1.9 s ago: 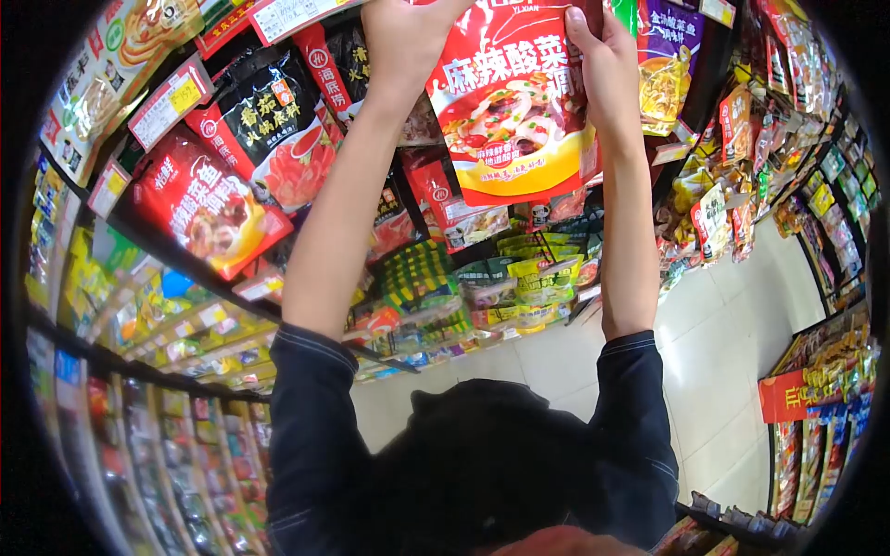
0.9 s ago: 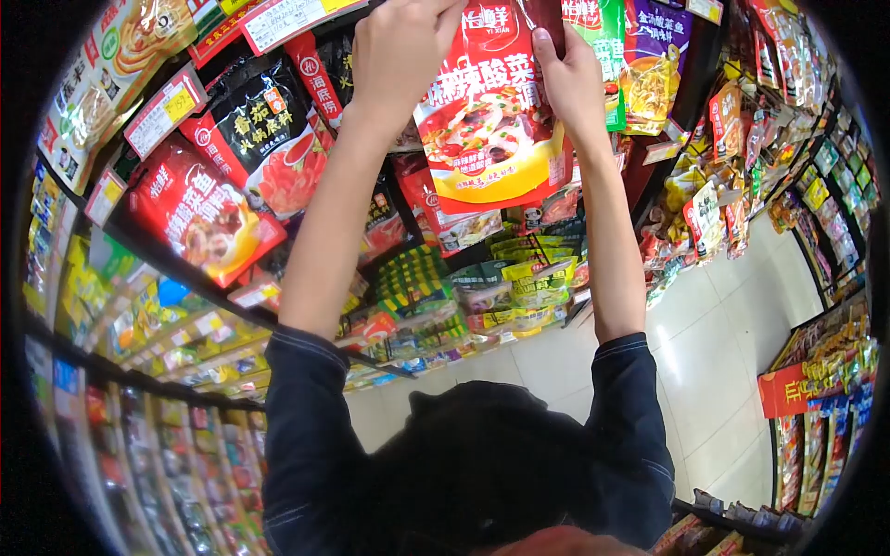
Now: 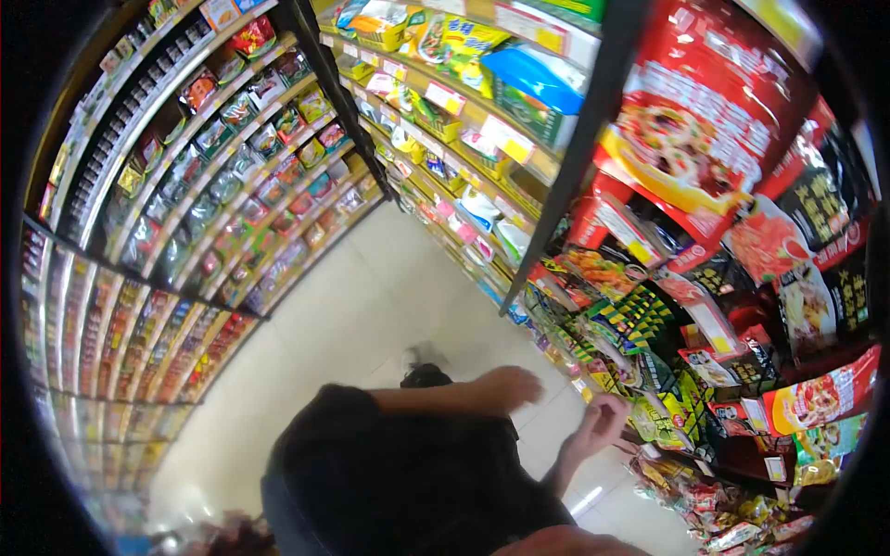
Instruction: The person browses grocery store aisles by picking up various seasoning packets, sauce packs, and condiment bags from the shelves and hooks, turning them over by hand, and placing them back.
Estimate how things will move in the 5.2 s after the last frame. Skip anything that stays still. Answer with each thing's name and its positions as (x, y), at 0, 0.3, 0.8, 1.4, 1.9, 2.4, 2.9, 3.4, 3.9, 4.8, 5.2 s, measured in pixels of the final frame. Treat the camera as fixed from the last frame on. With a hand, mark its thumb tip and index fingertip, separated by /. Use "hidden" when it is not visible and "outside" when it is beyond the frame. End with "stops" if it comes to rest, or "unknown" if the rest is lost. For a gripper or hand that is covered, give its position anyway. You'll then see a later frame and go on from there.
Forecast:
blue and white tenderizer powder bag: (535, 79) (535, 79) (535, 79) (535, 79) (531, 69) (478, 121) (359, 142) (351, 144) (338, 147) (407, 105) (413, 101)
green and yellow chicken bouillon bag: hidden hidden (405, 97) (405, 97) (405, 97) (405, 97) (405, 97) (405, 97) (405, 97) (361, 183) (375, 203)
left hand: (525, 405)/(533, 400) (379, 325)/(383, 327) (344, 260)/(346, 261) (354, 213)/(354, 214) (339, 188)/(340, 188) (358, 146)/(374, 144) (349, 142)/(361, 140) (343, 119)/(352, 129) (327, 123)/(337, 135) (402, 76)/(412, 75) (412, 76)/(417, 72)
right hand: (594, 403)/(598, 402) (418, 320)/(416, 319) (193, 306)/(197, 316) (479, 77)/(515, 59) (518, 65)/(525, 45) (414, 153)/(434, 141) (332, 163)/(337, 149) (340, 134)/(344, 143) (377, 97)/(393, 94) (354, 195)/(355, 198) (365, 220)/(367, 221)

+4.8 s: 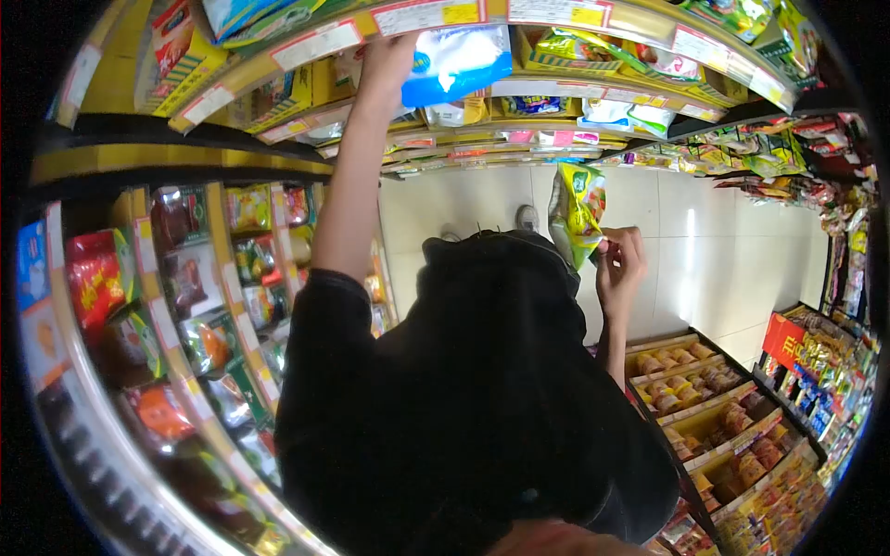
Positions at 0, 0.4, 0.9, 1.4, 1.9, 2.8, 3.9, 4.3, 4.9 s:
blue and white tenderizer powder bag: (456, 61) (471, 48) (462, 49) stops
green and yellow chicken bouillon bag: (578, 213) (612, 216) (673, 203) (655, 146) (805, 70) hidden hidden hidden hidden
left hand: (413, 25)/(406, 18) (439, 14)/(429, 4) (570, 137)/(553, 97) (639, 161)/(639, 145) (675, 192)/(688, 174) (569, 219)/(576, 212) (500, 243)/(509, 237) (501, 242)/(508, 238) outside
right hand: (602, 235)/(602, 236) (627, 243)/(628, 241) (681, 241)/(684, 232) (684, 195)/(707, 150) unknown

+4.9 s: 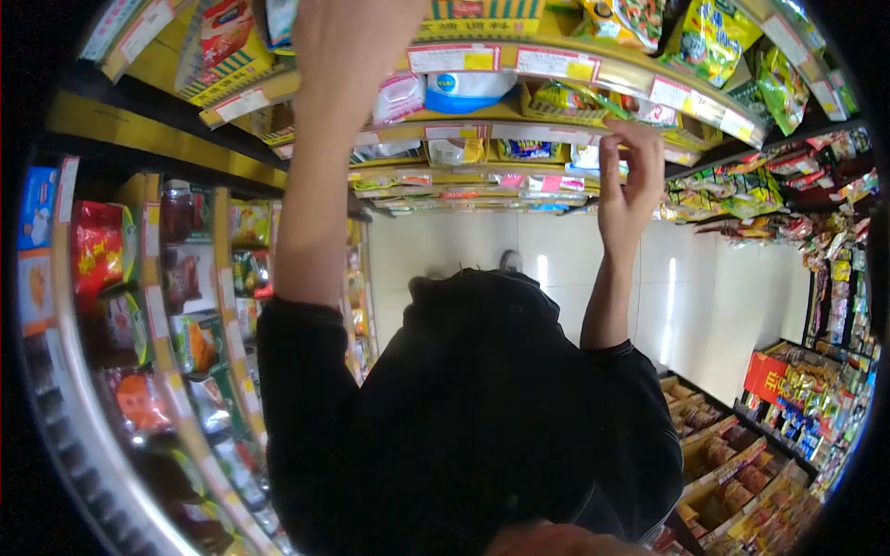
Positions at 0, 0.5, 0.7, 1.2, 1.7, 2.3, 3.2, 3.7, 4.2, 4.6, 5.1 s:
orange and white potato starch bag: hidden hidden hidden (468, 146) (463, 167) (596, 103) (569, 92) stops
green and yellow chicken bouillon bag: (570, 99) (570, 99) (570, 99) (570, 99) (616, 134) (651, 286) (611, 236) (489, 45) (479, 13) outside outside
left hand: outside outside outside (370, 166)/(360, 105) (436, 209)/(424, 170) (572, 78)/(560, 62) (580, 187)/(577, 153) (463, 54)/(451, 29) outside outside (207, 33)/(194, 26)
right hand: (609, 138)/(611, 124) (576, 201)/(572, 194) (581, 195)/(577, 190) (611, 161)/(631, 142) (641, 141)/(644, 130) (672, 258)/(672, 248) (643, 222)/(643, 217) (601, 179)/(575, 158) (576, 231)/(560, 226) (671, 144)/(687, 138) (692, 115)/(694, 114)

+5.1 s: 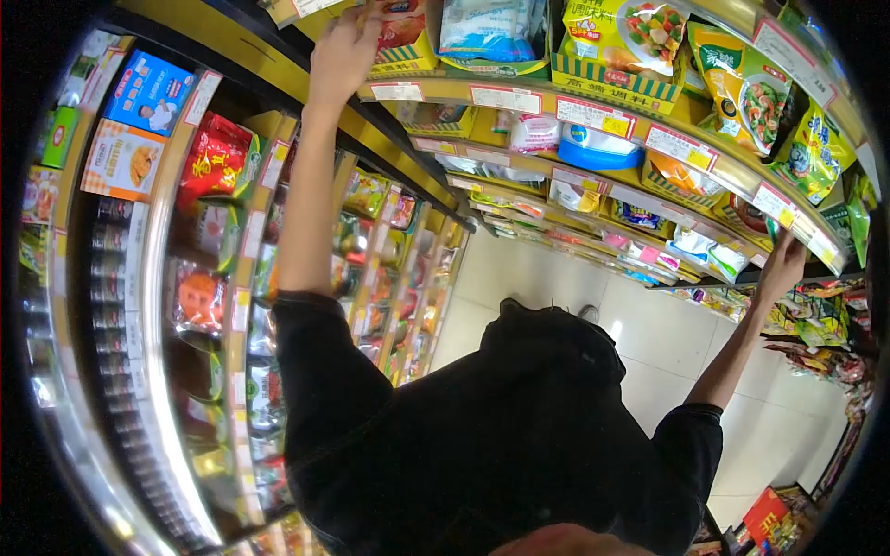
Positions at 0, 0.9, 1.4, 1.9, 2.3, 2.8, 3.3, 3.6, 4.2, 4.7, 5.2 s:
pink and white powder bag: (758, 218) (683, 290) (619, 188) (507, 72) (414, 10) (402, 13) (405, 14) (405, 14) hidden hidden hidden
small red seasoning packet: (396, 24) (323, 112) (440, 302) (469, 286) (491, 273) (475, 287) (479, 286) (571, 283) (752, 210) stops
left hand: (379, 17)/(365, 5) (311, 81)/(319, 58) (424, 270)/(427, 251) unknown
right hand: (788, 226)/(790, 226) (709, 315)/(711, 304) (394, 10)/outside unknown

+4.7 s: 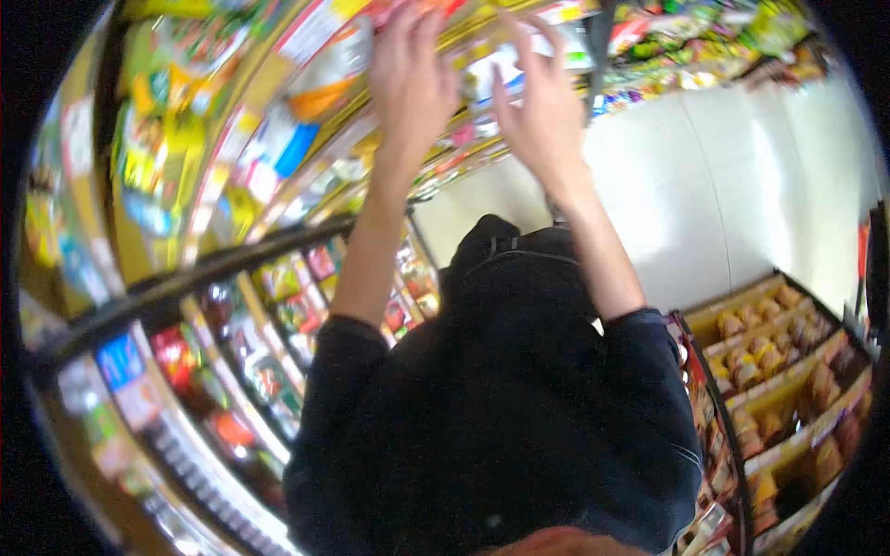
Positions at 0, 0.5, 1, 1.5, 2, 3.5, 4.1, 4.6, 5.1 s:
left hand: (447, 57)/(441, 10) (483, 236)/(473, 208) (470, 336)/(472, 338) (495, 338)/(498, 339) (547, 308)/(548, 306) (776, 142)/(773, 143) (816, 155)/(811, 156) (831, 145)/(828, 148) (847, 128)/(847, 128)
right hand: (495, 73)/(513, 21) (569, 255)/(576, 233) (554, 328)/(553, 318) (555, 447)/(556, 436) unknown

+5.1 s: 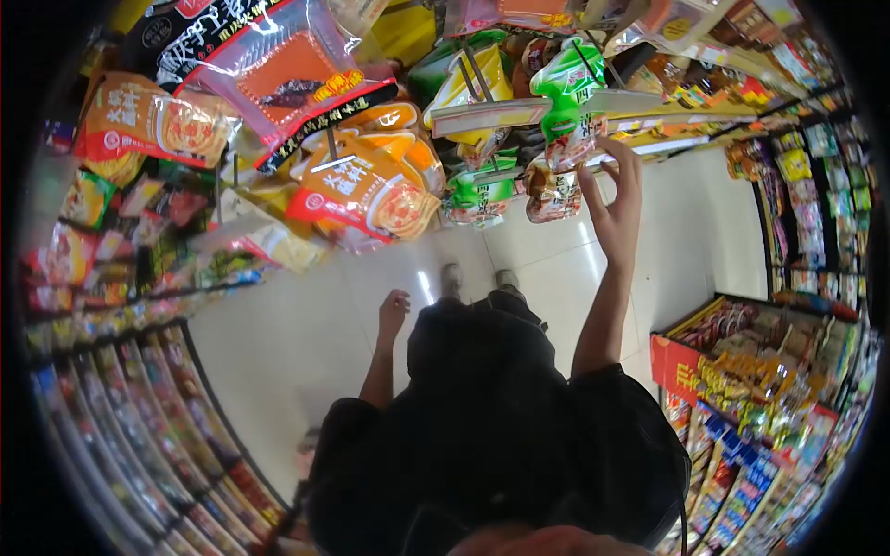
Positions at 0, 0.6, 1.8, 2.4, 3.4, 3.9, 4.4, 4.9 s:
cream and red dipping sauce pouch: (271, 234) (271, 234) (271, 234) (271, 234) (262, 241) (258, 250) stops
left hand: (402, 298)/(408, 297) (503, 194)/(458, 170) (500, 136)/(459, 124) (374, 293)/(343, 283) (295, 260)/(276, 258) (286, 265)/(273, 252) (283, 262)/(263, 259) (282, 270)/(268, 256)
right hand: (584, 171)/(605, 143) (570, 146)/(608, 104) (568, 145)/(606, 98) (613, 170)/(634, 146) (588, 364)/(583, 368) (595, 348)/(592, 354) (603, 288)/(596, 290) (365, 64)/outside

